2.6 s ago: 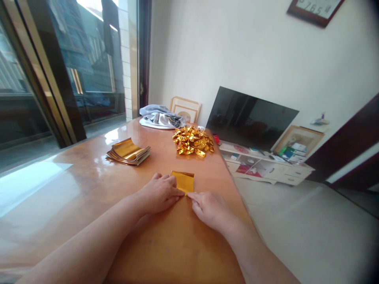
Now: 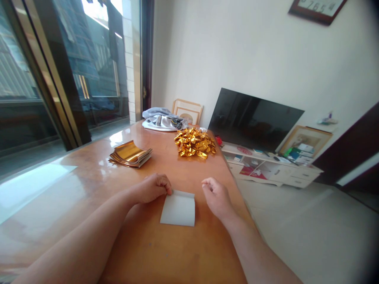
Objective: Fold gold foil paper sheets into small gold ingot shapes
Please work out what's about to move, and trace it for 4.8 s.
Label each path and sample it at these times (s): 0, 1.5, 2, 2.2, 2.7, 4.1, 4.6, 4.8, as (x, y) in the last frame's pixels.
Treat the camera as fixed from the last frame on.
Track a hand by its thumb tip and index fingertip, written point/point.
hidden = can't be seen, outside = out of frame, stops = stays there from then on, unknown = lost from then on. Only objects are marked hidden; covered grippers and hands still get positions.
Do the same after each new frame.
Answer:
gold foil paper sheet: (179, 208) (177, 206) (180, 207) (181, 207) (177, 203) (188, 173) (186, 185) (184, 192)
left hand: (166, 192)/(170, 196) (178, 189)/(176, 186) (177, 188)/(177, 186) (176, 190)/(176, 187) (171, 189)/(177, 186) (174, 177)/(176, 179) (176, 177)/(175, 179) (178, 178)/(176, 179)
right hand: (205, 186)/(202, 186) (198, 183)/(194, 191) (193, 192)/(191, 188) (193, 191)/(191, 187) (193, 195)/(191, 196) (201, 189)/(195, 186) (202, 186)/(200, 182) (198, 184)/(199, 180)

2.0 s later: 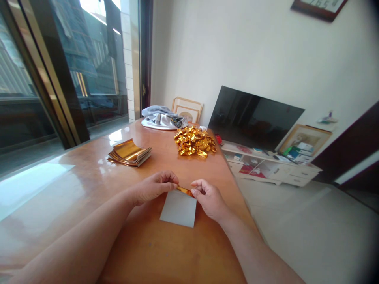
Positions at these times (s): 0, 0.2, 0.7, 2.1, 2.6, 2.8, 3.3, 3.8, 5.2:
gold foil paper sheet: (179, 206) (181, 206) (176, 202) (189, 172) (186, 184) (184, 192) (179, 198) stops
left hand: (177, 188)/(177, 185) (176, 189)/(176, 186) (171, 188)/(177, 185) (174, 176)/(176, 178) (176, 176)/(175, 178) (178, 177)/(176, 178) (173, 186)/(174, 184) (173, 185)/(174, 188) (172, 214)/(175, 195)
right hand: (193, 191)/(191, 187) (193, 190)/(191, 186) (193, 195)/(191, 195) (201, 188)/(195, 185) (202, 185)/(200, 182) (198, 184)/(199, 179) (191, 198)/(189, 192) (184, 212)/(184, 203) (191, 210)/(187, 205)

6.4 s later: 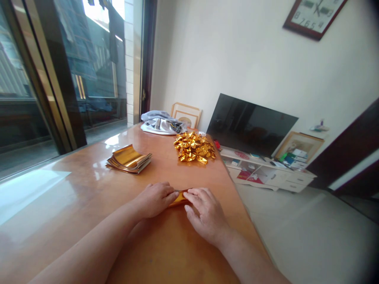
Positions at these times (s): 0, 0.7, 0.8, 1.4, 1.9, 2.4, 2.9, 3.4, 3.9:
left hand: (180, 193)/(174, 201) (170, 198)/(173, 194) (169, 198)/(172, 195) (161, 192)/(164, 191) (169, 197)/(175, 201) (172, 202)/(175, 208) (173, 201)/(176, 208) (172, 202)/(181, 207) (171, 203)/(179, 207)
right hand: (190, 208)/(184, 195) (180, 221)/(179, 202) (180, 221)/(179, 202) (179, 221)/(179, 202) (179, 222)/(180, 202) (180, 223)/(181, 202) (186, 219)/(187, 200) (187, 225)/(189, 200) (178, 230)/(180, 203)

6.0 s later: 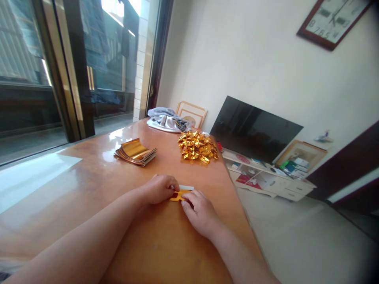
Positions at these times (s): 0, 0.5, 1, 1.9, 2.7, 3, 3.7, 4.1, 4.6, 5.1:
gold foil paper sheet: (181, 193) (181, 193) (181, 195) (184, 195) (187, 191) (192, 184) (193, 186) (194, 182) (196, 181) (189, 186)
left hand: (173, 192)/(178, 194) (170, 190)/(173, 183) (169, 191)/(172, 190) (176, 190)/(174, 190) (177, 188)/(177, 188) (182, 183)/(181, 186) (182, 186)/(184, 184) (183, 180)/(186, 182) (184, 179)/(188, 179) (184, 180)/(183, 183)
right hand: (185, 202)/(181, 201) (189, 200)/(185, 197) (192, 198)/(189, 195) (195, 193)/(193, 193) (196, 193)/(196, 183) (197, 191)/(203, 177) (203, 188)/(201, 191) (204, 189)/(200, 184) (206, 189)/(202, 183) (200, 186)/(196, 192)

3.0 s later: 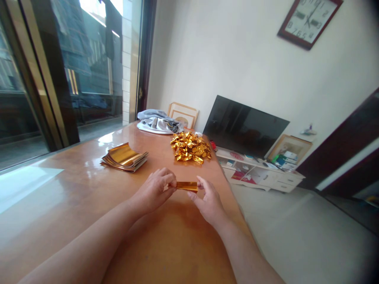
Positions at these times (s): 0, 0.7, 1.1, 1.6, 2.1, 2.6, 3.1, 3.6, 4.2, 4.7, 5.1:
gold foil paper sheet: (185, 186) (186, 188) (187, 185) (189, 184) (183, 189) (180, 184) (173, 195) (177, 191) (189, 184) (187, 195) (186, 197)
left hand: (175, 187)/(174, 189) (175, 190)/(177, 187) (176, 184)/(179, 185) (177, 183)/(180, 182) (177, 183)/(176, 186) (174, 180)/(170, 186) (172, 177)/(165, 183) (171, 176)/(165, 182) (178, 196)/(181, 196) (176, 217)/(177, 207) (177, 206)/(177, 207)
right hand: (191, 193)/(197, 178) (196, 189)/(196, 193) (198, 191)/(193, 186) (200, 190)/(195, 185) (194, 188)/(191, 194) (195, 195)/(189, 190) (189, 212)/(184, 212) (190, 197)/(191, 201) (193, 195)/(187, 186) (199, 194)/(197, 194) (191, 213)/(192, 208)

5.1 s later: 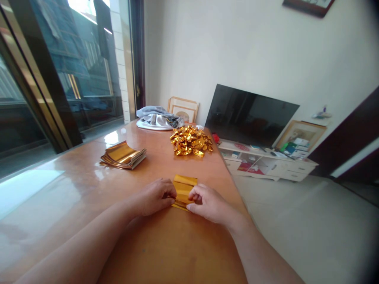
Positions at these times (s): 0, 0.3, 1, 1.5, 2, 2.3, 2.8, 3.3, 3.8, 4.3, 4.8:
left hand: (175, 201)/(175, 202) (175, 194)/(176, 197) (173, 192)/(174, 193) (168, 199)/(171, 200) (175, 193)/(174, 194) (173, 191)/(173, 192) (174, 191)/(173, 192) (174, 192)/(173, 192) (172, 192)/(172, 193) (173, 192)/(173, 193) (178, 198)/(182, 200)
right hand: (190, 207)/(191, 202) (193, 199)/(192, 201) (193, 195)/(192, 197) (192, 204)/(191, 202) (192, 194)/(192, 199) stops

